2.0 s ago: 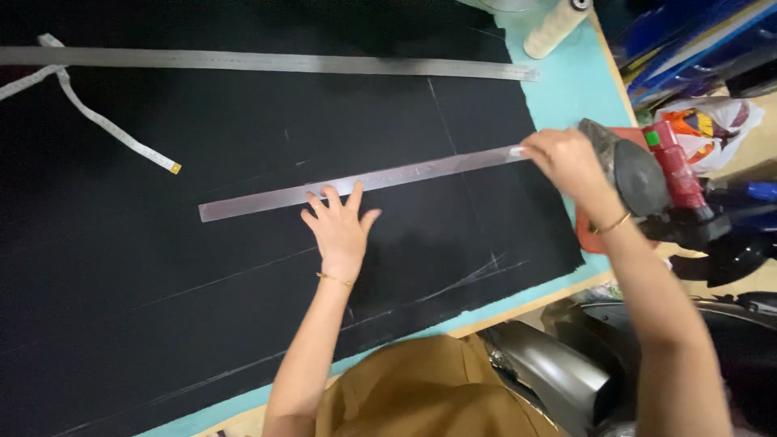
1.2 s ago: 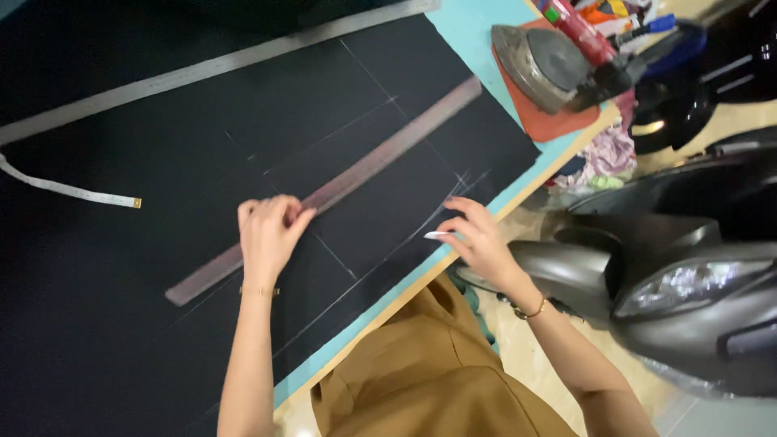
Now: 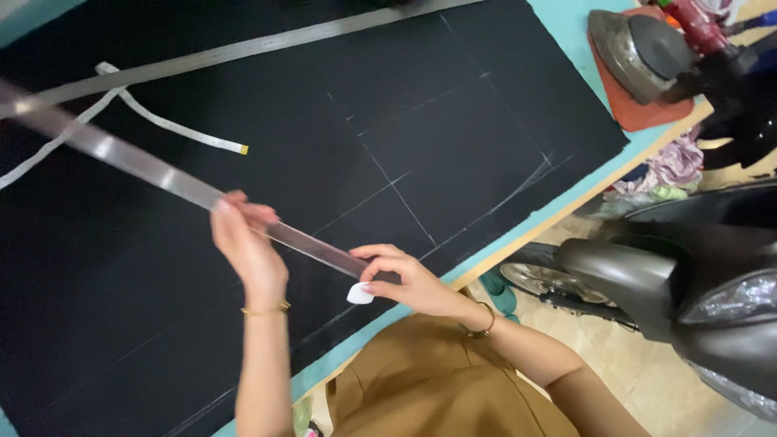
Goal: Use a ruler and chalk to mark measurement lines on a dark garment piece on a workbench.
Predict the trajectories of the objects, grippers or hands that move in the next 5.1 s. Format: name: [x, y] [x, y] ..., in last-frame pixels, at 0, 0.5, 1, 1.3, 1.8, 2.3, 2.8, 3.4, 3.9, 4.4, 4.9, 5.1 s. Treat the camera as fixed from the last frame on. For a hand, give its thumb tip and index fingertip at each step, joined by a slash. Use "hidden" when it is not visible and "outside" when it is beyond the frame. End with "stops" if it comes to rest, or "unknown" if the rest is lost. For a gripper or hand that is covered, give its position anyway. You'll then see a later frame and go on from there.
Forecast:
short translucent ruler: [200, 194] [233, 187] [239, 198] [234, 204] [233, 210] [231, 211] [226, 208] [230, 204] [220, 197] [231, 193] [362, 205] [410, 175]
white tailor's chalk: [361, 293] [388, 245] [382, 238] [385, 235] [386, 236] [388, 234] [406, 138] [395, 112] [459, 237] [436, 252] [419, 221] [444, 193]
left hand: [224, 207]/[243, 194] [258, 157]/[247, 171] [280, 175]/[260, 184] [276, 181]/[254, 186] [275, 186]/[253, 184] [271, 187]/[254, 184] [334, 162]/[330, 147] [378, 142]/[386, 120] [299, 168]/[283, 151] [248, 194]/[228, 188] [380, 204]/[383, 193] [420, 184]/[421, 166]
right hand: [366, 292]/[365, 288] [393, 243]/[391, 242] [388, 234]/[386, 234] [389, 232]/[387, 233] [391, 234]/[390, 235] [392, 231]/[391, 232] [410, 136]/[410, 136] [398, 115]/[404, 115] [460, 231]/[465, 237] [439, 249]/[446, 249] [422, 222]/[432, 214] [448, 192]/[454, 187]

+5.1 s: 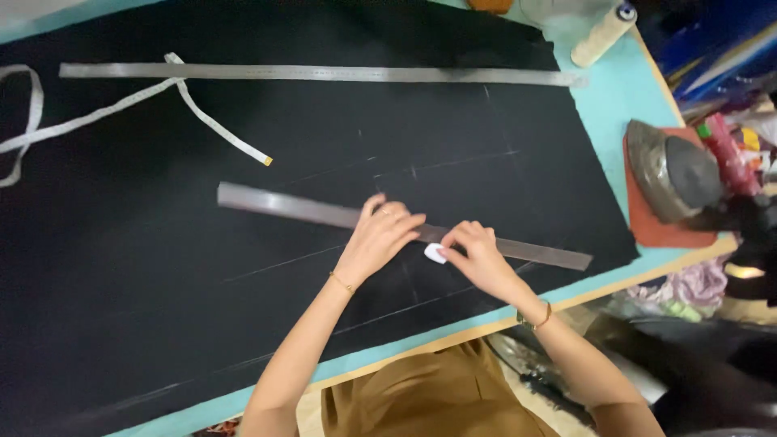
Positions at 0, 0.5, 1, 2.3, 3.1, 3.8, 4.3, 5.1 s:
short translucent ruler: [407, 227] [427, 89] [417, 78] stops
white tailor's chalk: [435, 252] [458, 112] [388, 155] [380, 167] [362, 159] [370, 166] [359, 162] [362, 162]
left hand: [414, 238]/[419, 222] [408, 207]/[375, 181] [421, 204]/[391, 181] [420, 196]/[393, 176] [421, 197]/[394, 177] [407, 192]/[378, 177] stops
right hand: [439, 253]/[446, 249] [462, 109]/[467, 107] [390, 146]/[377, 139] [372, 170]/[373, 165] [354, 155]/[354, 153] [364, 167]/[364, 166] [355, 160]/[357, 159] [355, 158]/[358, 157]

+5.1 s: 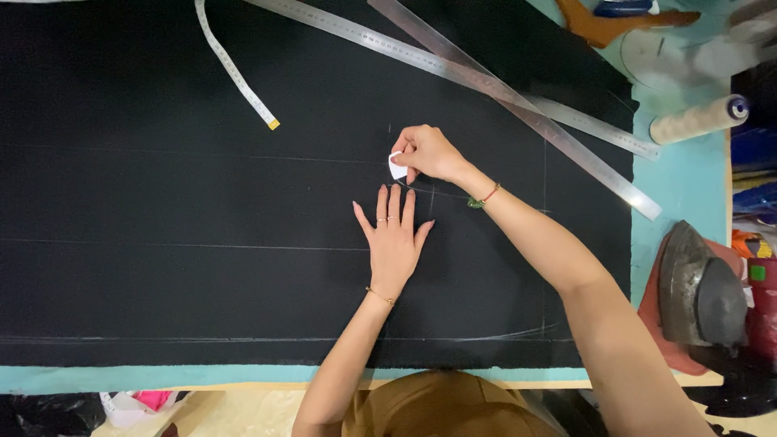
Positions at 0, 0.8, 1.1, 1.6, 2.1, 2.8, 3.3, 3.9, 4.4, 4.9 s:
short translucent ruler: [515, 103] [515, 103] [515, 103] [515, 103] [515, 103] [515, 103] [515, 103] [475, 99] [529, 49] [490, 196]
white tailor's chalk: [398, 165] [466, 229] [517, 235] [425, 236] [400, 251] [425, 285] [595, 416] [572, 404] [531, 364] [452, 346]
left hand: [432, 222]/[409, 192] [402, 248]/[377, 213] [293, 266]/[259, 239] [99, 280]/[51, 273] outside [184, 178]/[153, 148] [411, 137]/[433, 114] [480, 100]/[486, 96] [484, 36]/[477, 36] [441, 151]/[447, 149]
right hand: [393, 158]/[397, 158] [471, 221]/[470, 215] [524, 234]/[524, 226] [435, 234]/[435, 231] [408, 248]/[407, 246] [429, 286]/[430, 282] [606, 428]/[600, 422] [579, 411]/[576, 408] [538, 368]/[535, 365] [456, 346]/[458, 346]

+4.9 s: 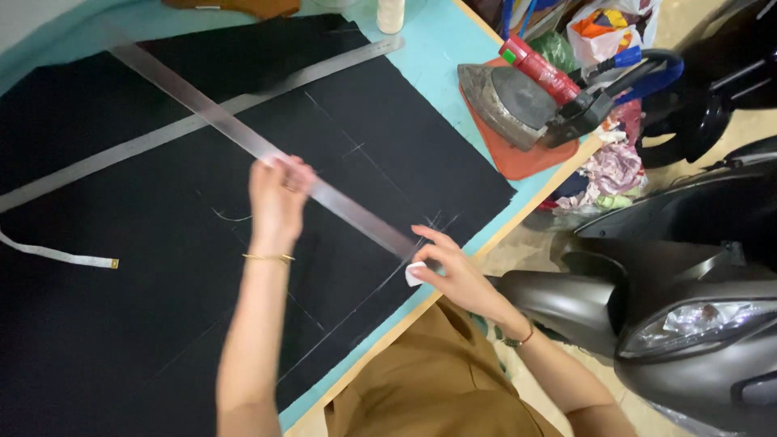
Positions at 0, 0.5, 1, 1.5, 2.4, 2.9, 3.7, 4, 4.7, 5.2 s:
short translucent ruler: [277, 161] [385, 197] [382, 194] [384, 195] [385, 195] [385, 193] [387, 195] [386, 193] [381, 189] [380, 189]
white tailor's chalk: [415, 273] [469, 277] [464, 277] [467, 277] [468, 276] [465, 272] [463, 229] [443, 219] stops
left hand: [274, 161]/[280, 155] [364, 194]/[340, 174] [378, 192]/[341, 164] [379, 191]/[342, 163] [379, 192]/[342, 163] [379, 190]/[340, 161] [381, 191]/[341, 162] [381, 190]/[340, 162] [393, 199]/[340, 163] [391, 197]/[337, 163]
right hand: [417, 270]/[421, 268] [468, 271]/[470, 274] [464, 272]/[465, 274] [466, 272]/[465, 273] [466, 271]/[467, 273] [464, 267]/[463, 270] [462, 229]/[464, 229] [441, 221]/[445, 213] stops

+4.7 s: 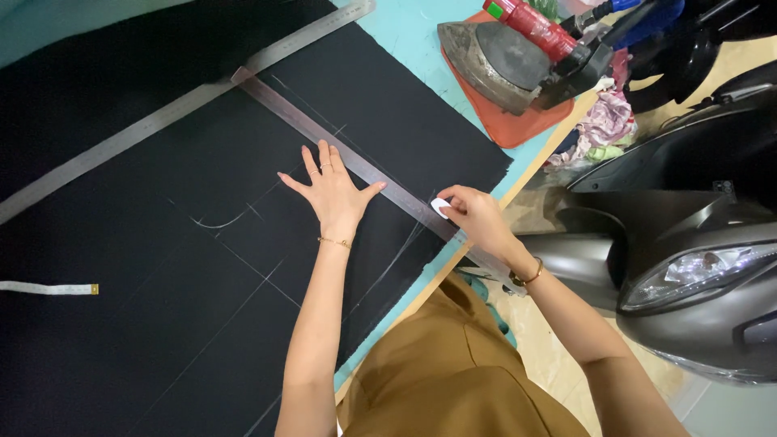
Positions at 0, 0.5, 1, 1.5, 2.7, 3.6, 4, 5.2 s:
short translucent ruler: [375, 178] [373, 179] [371, 168] [381, 166] [384, 170] [267, 296] [236, 335] [361, 172]
white tailor's chalk: [441, 208] [438, 207] [369, 178] hidden [469, 254] [409, 350] [388, 371] [477, 253]
left hand: [386, 186]/[328, 150] [384, 184]/[325, 151] [332, 135]/[318, 119] [339, 110]/[335, 103] [350, 151]/[322, 120] [351, 339]/[309, 320] [351, 344]/[311, 324] [393, 250]/[361, 226]
right hand: [441, 210]/[441, 198] [439, 209]/[438, 197] [372, 181]/[372, 175] [326, 154]/[313, 138] [475, 250]/[477, 251] [419, 349]/[416, 348] [397, 370]/[396, 367] [486, 254]/[481, 254]

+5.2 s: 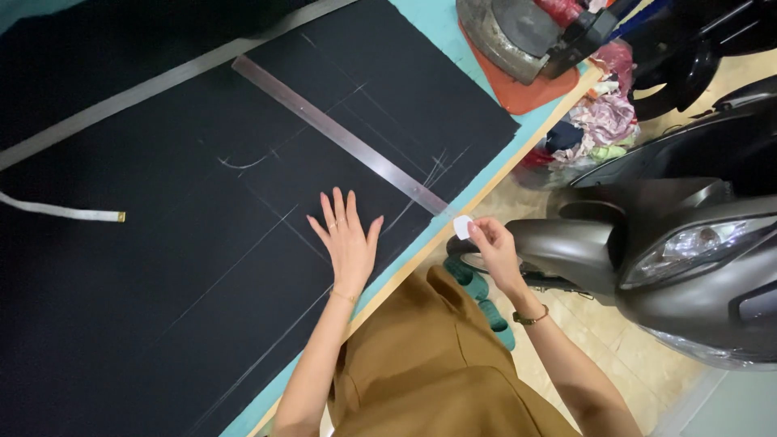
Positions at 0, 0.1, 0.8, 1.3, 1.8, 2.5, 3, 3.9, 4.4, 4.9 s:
short translucent ruler: [352, 144] [359, 140] [365, 131] [357, 128] [352, 120] [359, 130] [318, 182] [299, 220] [248, 268] [163, 348]
white tailor's chalk: [463, 227] [465, 221] [463, 216] [450, 215] [450, 210] [439, 228] [376, 282] [395, 323] [357, 358] [294, 415]
left hand: [380, 219]/[349, 195] [380, 202]/[349, 178] [387, 158]/[354, 128] [381, 153]/[346, 125] [363, 160]/[329, 135] [183, 321]/[140, 331] outside outside outside outside
right hand: [472, 228]/[468, 228] [475, 221]/[471, 223] [471, 212]/[469, 216] [459, 213]/[459, 216] [458, 209]/[455, 212] [448, 226]/[447, 232] [385, 281]/[383, 283] [403, 325]/[403, 324] [362, 361]/[364, 357] [301, 418]/[304, 411]

